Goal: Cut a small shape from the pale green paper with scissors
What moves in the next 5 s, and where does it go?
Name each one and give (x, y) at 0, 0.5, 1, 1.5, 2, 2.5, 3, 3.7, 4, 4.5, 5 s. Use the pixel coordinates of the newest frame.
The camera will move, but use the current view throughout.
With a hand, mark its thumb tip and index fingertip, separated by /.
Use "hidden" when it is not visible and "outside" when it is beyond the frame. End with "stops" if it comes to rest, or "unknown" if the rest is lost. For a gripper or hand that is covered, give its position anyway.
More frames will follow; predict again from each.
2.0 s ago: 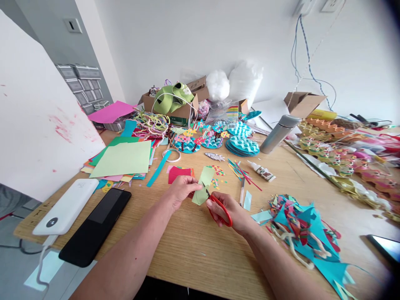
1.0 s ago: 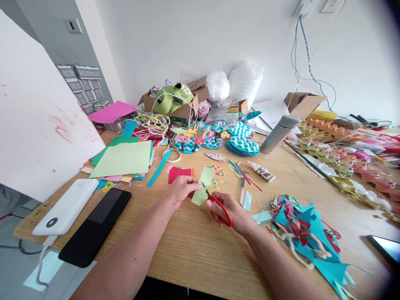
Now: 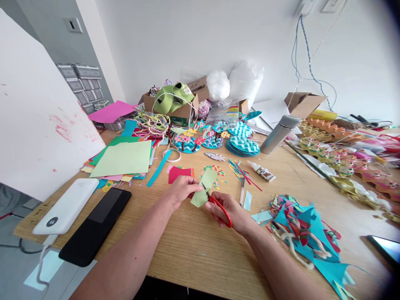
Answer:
left hand: (205, 188)/(201, 189) (205, 188)/(202, 189) (208, 191)/(204, 190) (202, 186)/(199, 183) (198, 179)/(194, 178) (200, 180)/(197, 174) stops
right hand: (202, 207)/(213, 209) (202, 207)/(212, 208) (203, 204)/(214, 207) (204, 201)/(215, 206) (204, 204)/(213, 217) (208, 199)/(210, 214) (212, 196)/(211, 216) (216, 193)/(211, 214) (214, 193)/(209, 213) (213, 192)/(209, 213) (217, 194)/(212, 214)

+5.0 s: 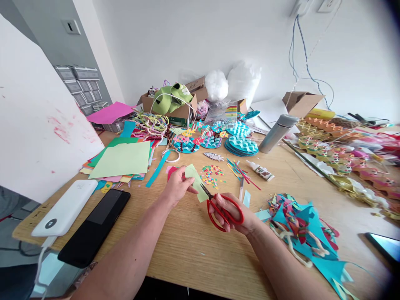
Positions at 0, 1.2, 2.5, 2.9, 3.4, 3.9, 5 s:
right hand: (215, 193)/(210, 213) (211, 193)/(208, 212) (205, 197)/(209, 210) (209, 194)/(208, 212) (212, 193)/(206, 212) (211, 193)/(207, 211) (207, 194)/(208, 210)

